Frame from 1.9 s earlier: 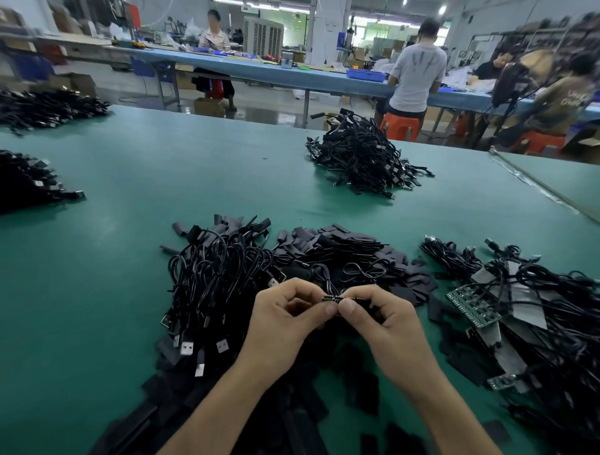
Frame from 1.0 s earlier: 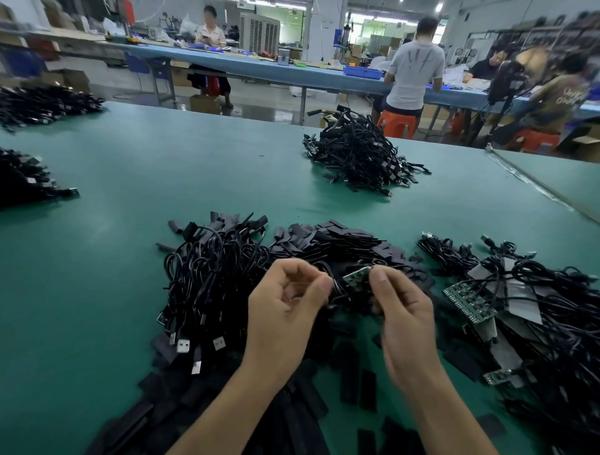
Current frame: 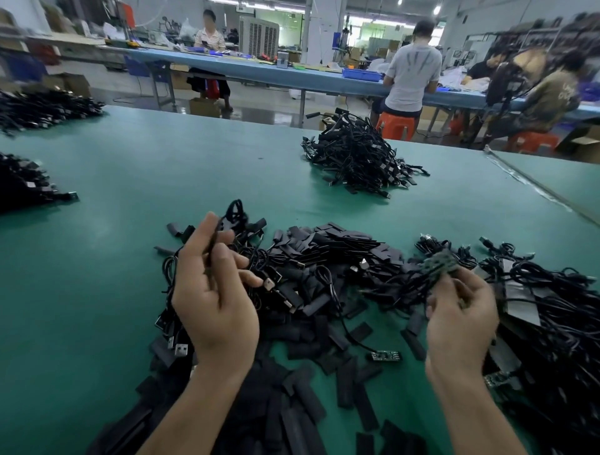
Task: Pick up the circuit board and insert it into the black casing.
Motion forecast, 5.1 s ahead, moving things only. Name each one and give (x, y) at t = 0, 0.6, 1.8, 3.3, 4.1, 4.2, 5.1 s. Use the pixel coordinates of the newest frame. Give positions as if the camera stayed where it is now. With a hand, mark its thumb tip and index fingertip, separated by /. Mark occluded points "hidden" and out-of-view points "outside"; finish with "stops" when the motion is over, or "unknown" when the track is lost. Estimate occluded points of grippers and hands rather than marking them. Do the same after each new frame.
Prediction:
small circuit board with black USB cable: (383, 356) (299, 286) (296, 287) (322, 302) (305, 281) (305, 281) (317, 306)
green circuit board panel with cables: (439, 265) (443, 359) stops
black sleeve casing: hidden (340, 325) (357, 298) (358, 302) (324, 316) (330, 316) (331, 302)
left hand: (215, 247)/(214, 218) (289, 274)/(296, 254) (307, 291)/(300, 242) (321, 312)/(317, 304) (298, 283)/(303, 276) (296, 278)/(302, 277) (308, 307)/(320, 300)
right hand: (449, 272)/(458, 269) (311, 327)/(327, 305) (334, 301)/(345, 282) (344, 311)/(347, 291) (309, 321)/(310, 297) (317, 315)/(315, 300) (334, 303)/(330, 292)

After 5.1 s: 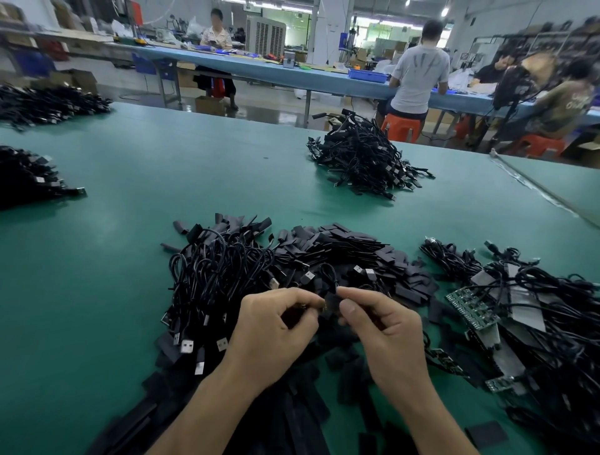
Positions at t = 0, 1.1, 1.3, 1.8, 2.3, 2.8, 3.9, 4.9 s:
black sleeve casing: (337, 303) (355, 305) (354, 304) (358, 307) (348, 312) (346, 318) (341, 313) (338, 297)
right hand: (340, 304)/(337, 292) (343, 314)/(347, 289) (342, 316)/(344, 294) (348, 315)/(346, 297) (340, 325)/(342, 302) (330, 329)/(331, 307) (337, 318)/(336, 303) (344, 303)/(350, 286)

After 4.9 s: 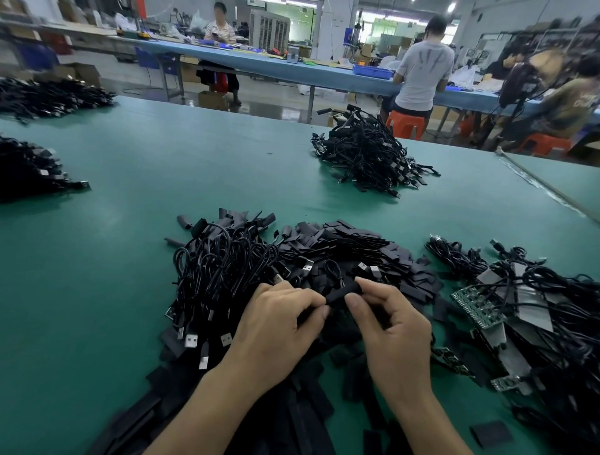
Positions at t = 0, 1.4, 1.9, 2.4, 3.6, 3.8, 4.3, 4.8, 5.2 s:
black sleeve casing: (343, 293) (347, 291) (358, 288) (349, 287) (342, 289) (341, 287) (341, 287) (335, 290) (347, 285)
left hand: (329, 306)/(328, 307) (331, 302)/(330, 301) (320, 302)/(325, 286) (331, 298)/(336, 292) (331, 298)/(329, 292) (331, 297)/(328, 292) (338, 298)/(334, 277) (347, 301)/(338, 297) (342, 302)/(326, 288)
right hand: (349, 299)/(356, 282) (353, 295)/(358, 280) (363, 292)/(372, 280) (357, 297)/(369, 274) (348, 297)/(353, 284) (353, 299)/(350, 284) (351, 298)/(349, 283) (350, 296)/(347, 287) (357, 294)/(355, 280)

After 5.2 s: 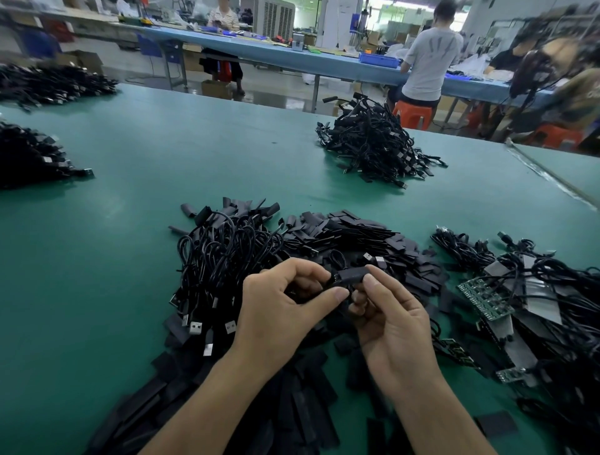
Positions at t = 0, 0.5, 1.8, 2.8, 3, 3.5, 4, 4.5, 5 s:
small circuit board with black USB cable: (334, 279) (334, 282) (347, 287) (347, 285) (349, 289) (340, 283) (337, 281) (337, 287) (335, 294)
black sleeve casing: (351, 275) (348, 278) (374, 314) (363, 305) (366, 309) (370, 289) (366, 293) (373, 292) (364, 301)
left hand: (345, 291)/(329, 277) (342, 289)/(336, 278) (340, 286)/(335, 281) (344, 295)/(340, 275) (341, 299)/(353, 292) (323, 283)/(339, 286) (320, 281)/(335, 284) (322, 281)/(341, 285) (321, 280)/(344, 283)
right hand: (361, 283)/(359, 269) (358, 281)/(359, 267) (365, 289)/(347, 290) (357, 290)/(354, 284) (357, 287)/(357, 285) (349, 294)/(356, 275) (347, 301)/(352, 277) (356, 299)/(360, 282) (346, 314)/(349, 284)

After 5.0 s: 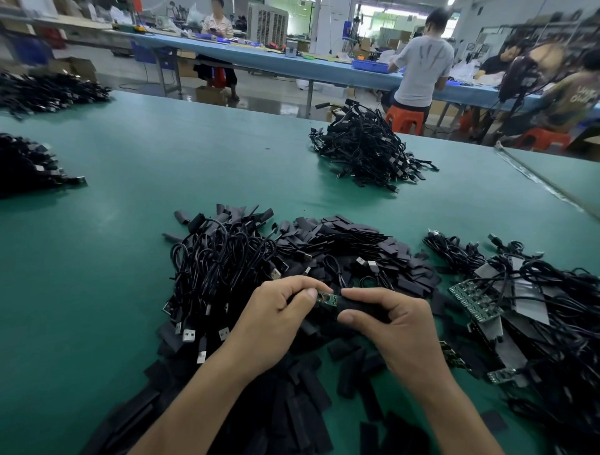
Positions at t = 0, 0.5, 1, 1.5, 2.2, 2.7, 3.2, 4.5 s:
small circuit board with black USB cable: (327, 299) (332, 299) (333, 305) (332, 312) (331, 311) (329, 304) (329, 306) (330, 294)
black sleeve casing: (355, 306) (354, 303) (355, 309) (352, 314) (350, 310) (348, 305) (346, 312) (345, 290)
left hand: (313, 286)/(335, 288) (328, 297)/(322, 296) (320, 306)/(329, 307) (324, 313)/(333, 312) (319, 308)/(329, 310) (327, 300)/(326, 302) (320, 305)/(330, 303) (320, 301)/(331, 279)
right hand: (338, 319)/(340, 289) (338, 314)/(341, 291) (336, 315)/(339, 293) (336, 325)/(337, 301) (335, 323)/(344, 304) (336, 316)/(344, 294) (337, 328)/(342, 302) (339, 299)/(348, 274)

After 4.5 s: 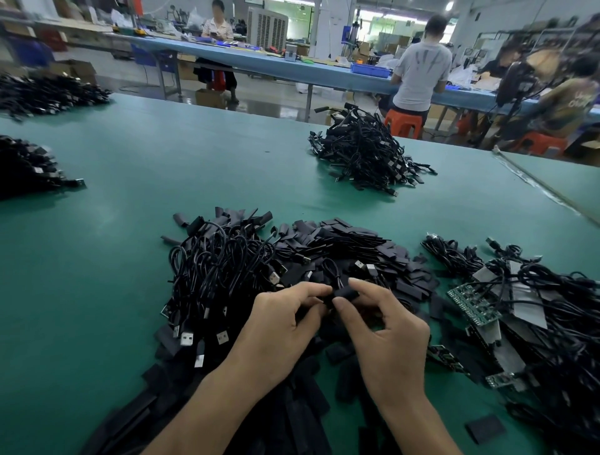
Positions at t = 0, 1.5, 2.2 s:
small circuit board with black USB cable: (328, 297) (319, 294) (366, 263)
black sleeve casing: (344, 294) (333, 293) (391, 263)
left hand: (319, 305)/(330, 283) (320, 301)/(321, 290) (336, 280)/(329, 290)
right hand: (338, 303)/(346, 278) (341, 298)/(345, 288) (396, 281)/(396, 268)

